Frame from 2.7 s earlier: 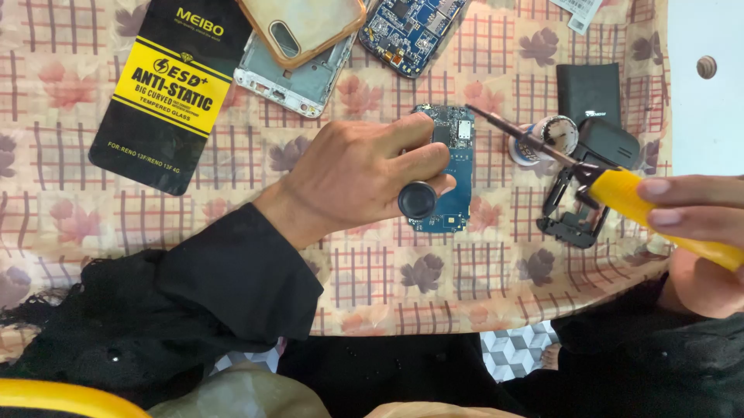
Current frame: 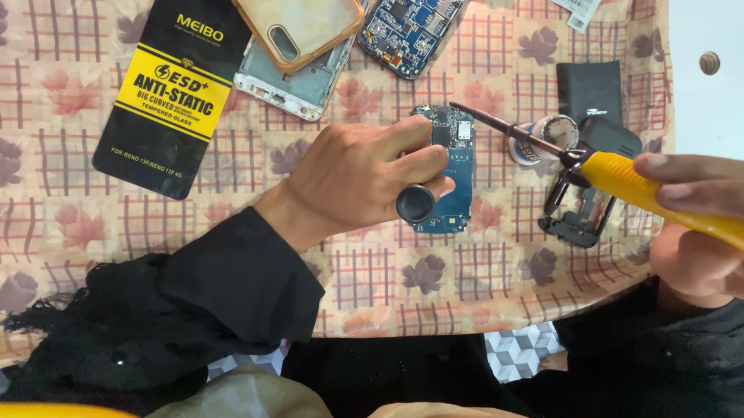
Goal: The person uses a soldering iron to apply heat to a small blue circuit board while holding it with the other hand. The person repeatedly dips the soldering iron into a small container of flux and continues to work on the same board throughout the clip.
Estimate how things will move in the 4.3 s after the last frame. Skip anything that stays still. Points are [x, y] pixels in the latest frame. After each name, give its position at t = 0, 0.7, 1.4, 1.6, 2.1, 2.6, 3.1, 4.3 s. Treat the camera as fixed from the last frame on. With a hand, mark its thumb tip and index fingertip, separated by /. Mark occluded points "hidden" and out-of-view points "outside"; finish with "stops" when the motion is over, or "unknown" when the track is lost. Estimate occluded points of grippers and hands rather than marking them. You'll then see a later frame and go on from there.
yellow soldering iron: [604, 171] [601, 170] [605, 175] [606, 176] [609, 178] [609, 180] [608, 184] [592, 194]
right hand: [688, 202]/[665, 190] [692, 229]/[665, 182] [680, 196]/[672, 193] [672, 195]/[673, 195] [674, 192]/[666, 194] [667, 204]/[669, 202] [673, 219]/[671, 216] [646, 240]/[649, 231]

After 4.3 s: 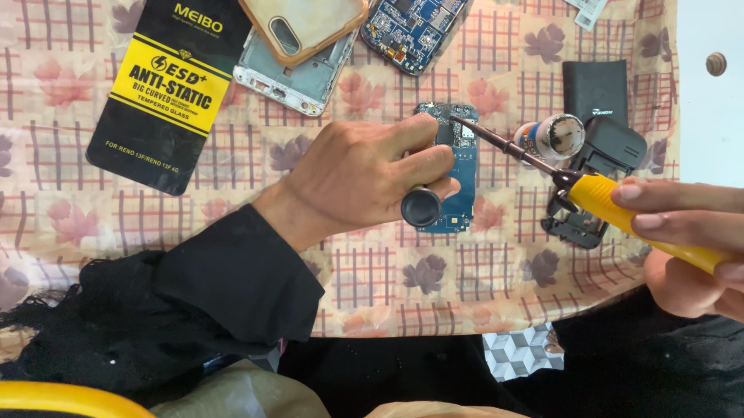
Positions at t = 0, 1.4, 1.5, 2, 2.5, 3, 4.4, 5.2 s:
yellow soldering iron: [592, 194] [574, 200] [571, 201] [564, 201] [563, 203] [559, 207] [556, 205] [554, 211]
right hand: [644, 241]/[648, 232] [637, 293]/[633, 257] [639, 295]/[634, 259] [641, 312]/[644, 268] [624, 303]/[665, 265] [624, 313]/[669, 281] [616, 302]/[661, 274] [601, 295]/[642, 268]

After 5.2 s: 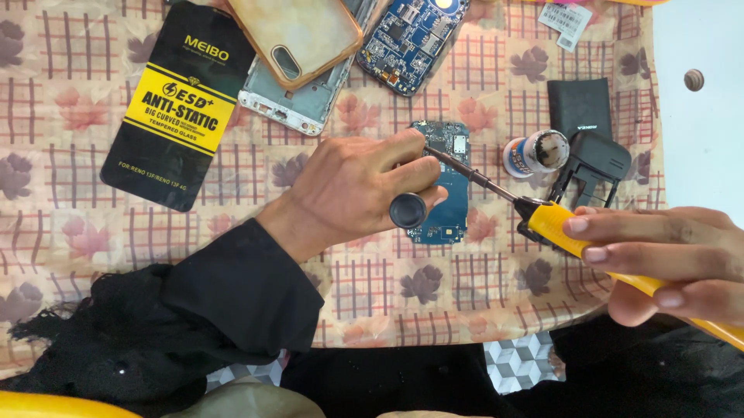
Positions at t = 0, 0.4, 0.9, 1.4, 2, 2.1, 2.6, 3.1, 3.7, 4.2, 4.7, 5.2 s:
yellow soldering iron: [550, 222] [554, 222] [549, 220] [550, 222] [551, 222] [552, 223] [552, 225] [557, 223] [558, 224] [561, 217] stops
right hand: [599, 304]/[637, 276] [609, 304]/[661, 281] [600, 300]/[647, 277] [600, 295]/[650, 278] [604, 300]/[650, 284] [607, 306]/[656, 283] [606, 301]/[660, 290] [614, 313]/[662, 285] [619, 310]/[662, 284] [618, 300]/[665, 275] [622, 310]/[672, 285] [624, 307]/[668, 282]

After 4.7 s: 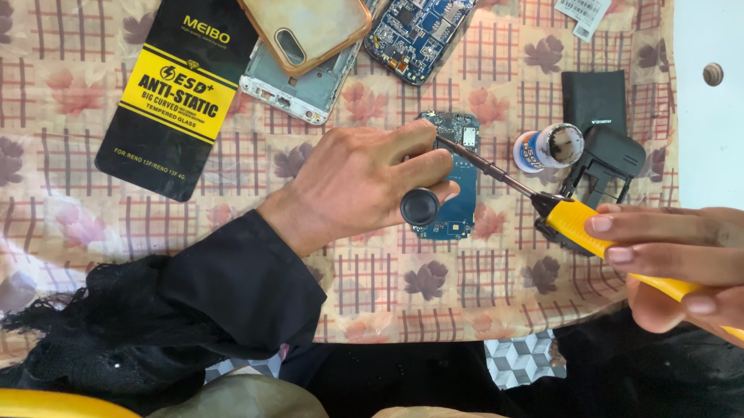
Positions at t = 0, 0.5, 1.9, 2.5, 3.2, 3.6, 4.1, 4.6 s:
right hand: [624, 309]/[679, 285] [627, 305]/[674, 282] [620, 313]/[666, 286] [634, 310]/[683, 291] [625, 304]/[681, 279] [636, 322]/[681, 287] [642, 297]/[696, 272] [649, 305]/[688, 279]

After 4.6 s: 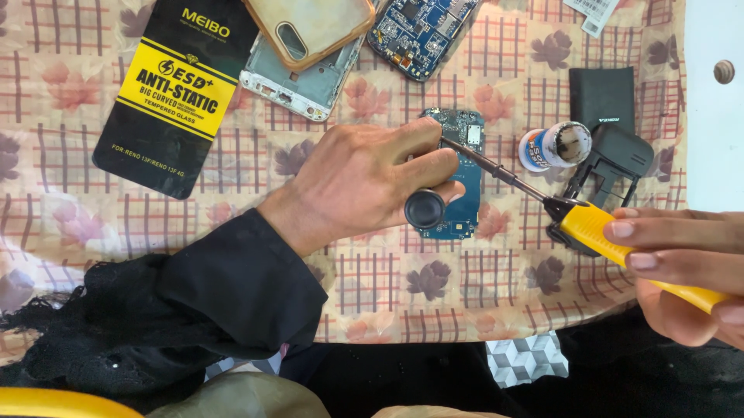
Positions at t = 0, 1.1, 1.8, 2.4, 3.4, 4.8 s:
yellow soldering iron: [582, 223] [579, 220] [579, 221] [581, 222] [562, 211] [561, 212]
screwdriver with round black cap: [423, 209] [423, 209] [424, 209] [424, 210] [414, 196] [417, 201]
left hand: [459, 196]/[436, 169] [460, 197]/[437, 171] [461, 197]/[435, 172] [463, 196]/[437, 170] [450, 183]/[433, 159] [453, 188]/[430, 165]
right hand: [652, 305]/[693, 281] [653, 304]/[696, 282] [683, 325]/[713, 289] [650, 321]/[691, 288] [626, 311]/[672, 287] [624, 321]/[664, 282]

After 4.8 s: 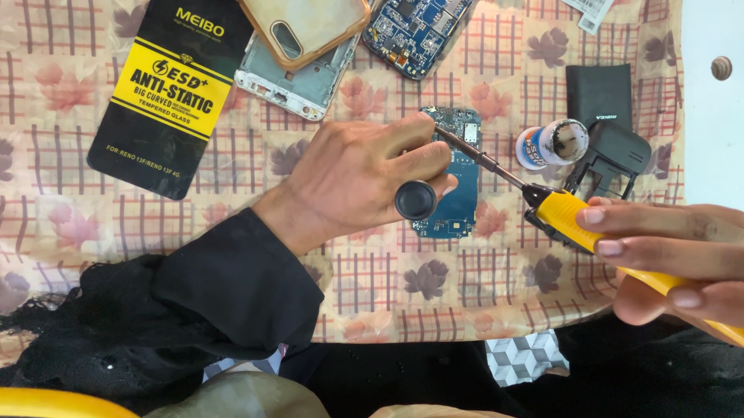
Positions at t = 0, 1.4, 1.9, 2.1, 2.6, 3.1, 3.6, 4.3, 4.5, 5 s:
yellow soldering iron: [559, 210] [554, 211] [552, 212] [553, 212] [554, 206] [553, 191] [554, 195] [554, 203] [553, 199] [555, 205]
right hand: [623, 318]/[663, 279] [605, 306]/[661, 284] [600, 299]/[653, 278] [599, 302]/[650, 280] [594, 304]/[659, 279] [601, 277]/[669, 257] [599, 283]/[660, 264] [601, 298]/[656, 272] [602, 296]/[633, 265] [600, 292]/[666, 271]

